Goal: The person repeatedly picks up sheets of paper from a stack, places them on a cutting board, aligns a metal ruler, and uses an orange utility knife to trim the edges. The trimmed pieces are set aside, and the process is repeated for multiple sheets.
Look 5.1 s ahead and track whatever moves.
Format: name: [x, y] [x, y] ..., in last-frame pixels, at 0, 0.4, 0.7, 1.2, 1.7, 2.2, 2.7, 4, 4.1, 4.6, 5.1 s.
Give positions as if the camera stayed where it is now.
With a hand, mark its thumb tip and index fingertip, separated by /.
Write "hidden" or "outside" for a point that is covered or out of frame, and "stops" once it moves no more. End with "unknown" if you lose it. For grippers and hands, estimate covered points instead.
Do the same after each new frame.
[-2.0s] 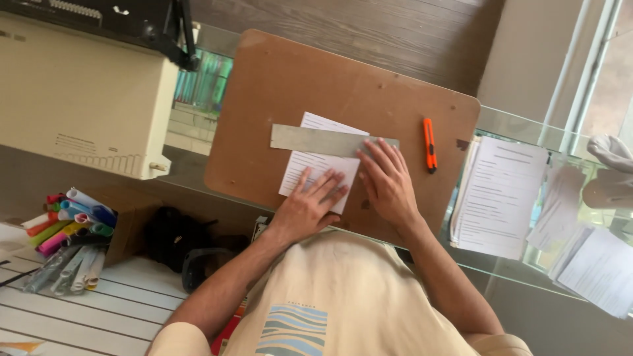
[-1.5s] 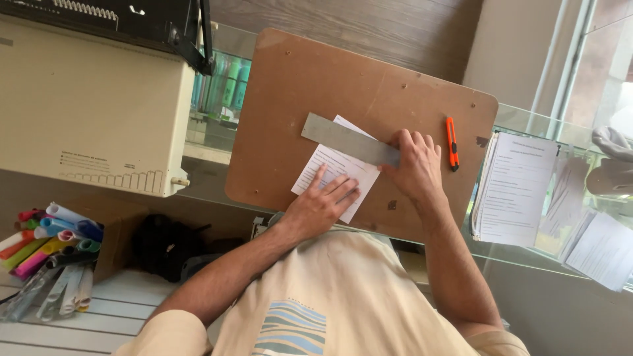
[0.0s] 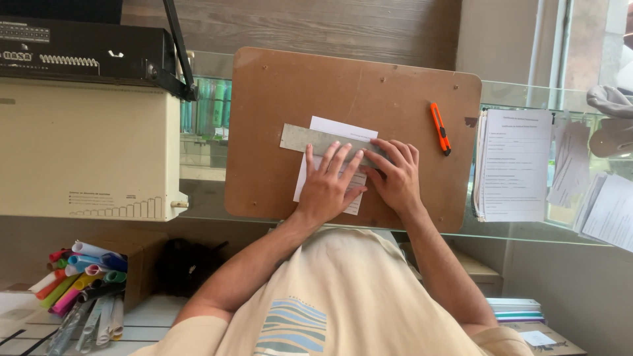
metal ruler: [344, 147] [343, 147] [342, 148] [342, 147] [343, 147] [344, 149] [337, 143] [346, 148] [345, 151] [351, 169] [343, 171]
orange utility knife: [440, 129] [440, 129] [440, 129] [440, 129] [440, 129] [429, 123] [329, 126] [418, 148] [430, 140] [411, 135] [411, 135]
left hand: [369, 188]/[361, 153] [368, 187]/[364, 153] [367, 188]/[365, 153] [366, 188]/[365, 152] [367, 187]/[366, 153] [367, 185]/[366, 153] [368, 183]/[362, 158] [367, 184]/[366, 152] [367, 184]/[364, 154] [352, 167]/[359, 154] [335, 141]/[343, 123]
right hand: [361, 167]/[365, 151] [372, 165]/[376, 155] [371, 165]/[376, 155] [372, 164]/[377, 155] [371, 163]/[378, 152] [428, 133]/[440, 130] [344, 132]/[322, 126] [433, 151]/[412, 143] [431, 153]/[423, 124] [353, 196]/[358, 176] [350, 196]/[354, 176]

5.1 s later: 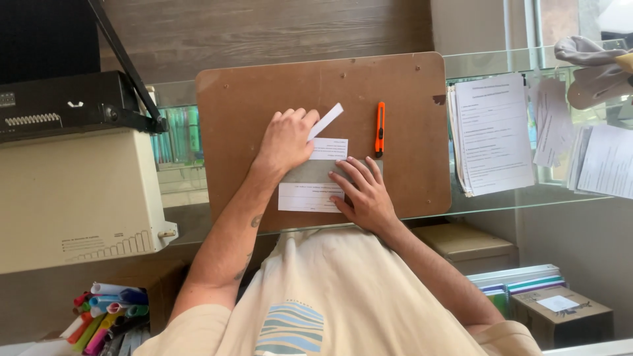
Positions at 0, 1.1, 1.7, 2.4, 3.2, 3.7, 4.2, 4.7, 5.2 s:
metal ruler: [321, 171] [318, 174] [319, 173] [314, 156] [320, 155] stops
printed paper sheet: [313, 181] [313, 181] [313, 174] [321, 211] [498, 155] [621, 167] stops
narrow white paper strip: [322, 123] [531, 155] hidden hidden hidden hidden hidden hidden hidden
printed paper sheet: [496, 133] [496, 133] [496, 133] [496, 133] [496, 133] [496, 133] [496, 133] [497, 129] [485, 156]
left hand: [310, 143]/[314, 124] [328, 173]/[333, 166] [341, 181]/[337, 167] [340, 232]/[345, 219] [422, 171]/[437, 158] [414, 159]/[426, 147] [492, 195]/[506, 177] [514, 182]/[526, 176] [497, 196]/[488, 169]
right hand: [331, 195]/[331, 175] [545, 139]/[551, 132] [460, 137]/[458, 128] [353, 195]/[345, 164] [534, 172]/[538, 170] outside outside [569, 162]/[535, 173] [506, 151]/[503, 146]

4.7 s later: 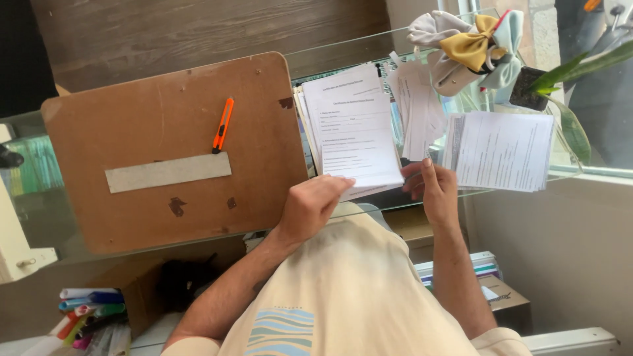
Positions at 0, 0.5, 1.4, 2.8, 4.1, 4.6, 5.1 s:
metal ruler: [168, 172] [168, 172] [168, 172] [215, 119] [146, 160] [160, 156] [163, 156]
orange utility knife: [224, 125] [224, 125] [227, 125] [228, 106] stops
printed paper sheet: [352, 129] [342, 159] [121, 221] [156, 183] [160, 178] [173, 172] [172, 173]
left hand: [344, 191]/[355, 184] [296, 214]/[291, 185] [99, 231]/[92, 228] [147, 185]/[104, 162] [181, 183]/[154, 159] [199, 186]/[171, 152] [191, 178]/[172, 150]
right hand: [427, 159]/[404, 171] [346, 156]/[347, 150] [221, 138]/[225, 124] [221, 150]/[235, 115] [177, 161]/[168, 148] [188, 171]/[183, 146] [192, 170]/[184, 145]

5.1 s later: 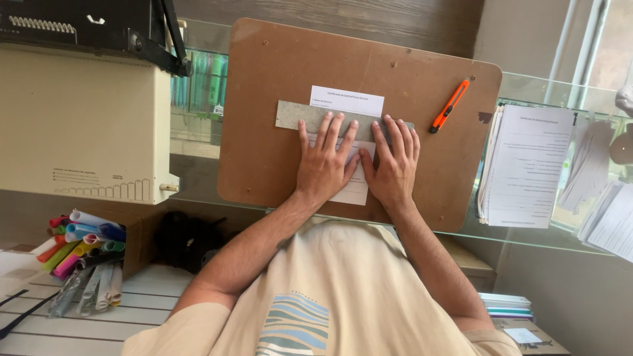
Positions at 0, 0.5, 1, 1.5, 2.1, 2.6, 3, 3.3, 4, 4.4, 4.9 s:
orange utility knife: [450, 106] [450, 106] [450, 106] [450, 106] [450, 106] [450, 106] [450, 106] [450, 106] [411, 80] [325, 102] [325, 104]
right hand: [361, 149]/[374, 123] [362, 148]/[374, 122] [362, 148]/[374, 121] [363, 148]/[377, 120] [366, 146]/[376, 123] [366, 146]/[375, 123] [368, 147]/[378, 123] [444, 107]/[471, 101] [417, 92]/[412, 86] [335, 105]/[324, 98] [340, 103]/[322, 100]

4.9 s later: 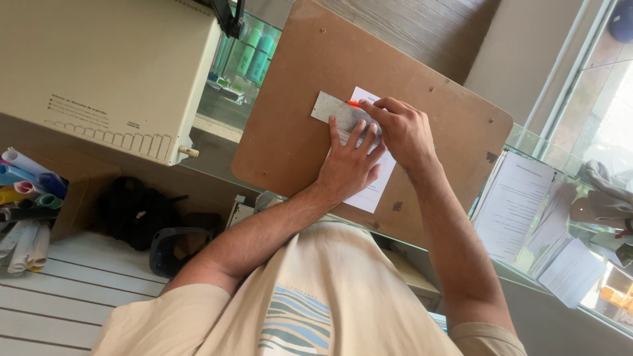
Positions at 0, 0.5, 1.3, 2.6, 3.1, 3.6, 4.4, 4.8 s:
metal ruler: [370, 128] [370, 127] [372, 128] [376, 132] [376, 132] [376, 132] [367, 130] [451, 126]
orange utility knife: [368, 109] [368, 109] [441, 145] [457, 160] stops
printed paper sheet: [365, 150] [365, 150] [365, 150] [365, 150] [360, 165] [361, 166] [359, 159] [365, 167]
paper strip with printed heading: hidden hidden [383, 109] [378, 109] [344, 65] [329, 48] stops
left hand: [377, 162]/[382, 140] [377, 161]/[383, 137] [376, 163]/[384, 137] [398, 162]/[393, 119] [380, 119]/[359, 72] [347, 167]/[354, 160] [348, 205]/[357, 176] [356, 235]/[366, 189]
right hand: [377, 111]/[361, 104] [380, 112]/[362, 105] [455, 150]/[435, 143] [362, 179]/[387, 149] [362, 179]/[388, 149] [376, 175]/[391, 150] [392, 150]/[397, 137] [449, 172]/[455, 161]

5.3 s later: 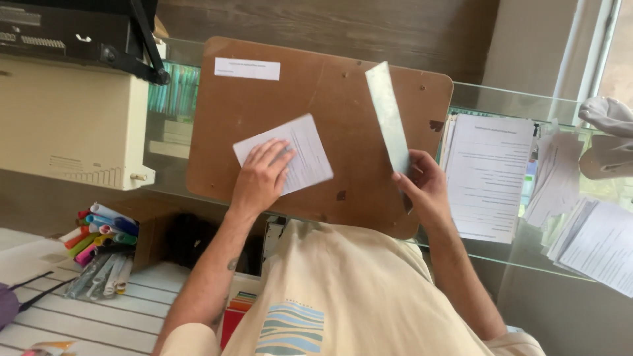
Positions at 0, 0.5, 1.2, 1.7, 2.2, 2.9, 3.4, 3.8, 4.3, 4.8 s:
metal ruler: [392, 131] [339, 140] [303, 143] [309, 141] stops
orange utility knife: [391, 137] [391, 137] [391, 137] [393, 133] [394, 133] [396, 133] [395, 133] [362, 117] [294, 122] [297, 122]
printed paper sheet: [284, 158] [303, 165] [304, 160] stops
left hand: [289, 169]/[295, 152] [313, 188]/[305, 169] [327, 177]/[317, 146] [334, 184]/[324, 145] [332, 182]/[326, 145] [331, 180]/[326, 144] [329, 178]/[327, 145] stops
right hand: [392, 178]/[402, 160] [361, 174]/[366, 136] [350, 149]/[354, 139] [390, 138]/[394, 126] [392, 138]/[395, 125] [395, 139]/[395, 126] [396, 138]/[395, 126] [372, 125]/[362, 111] [303, 122]/[287, 122] [302, 125]/[292, 126]

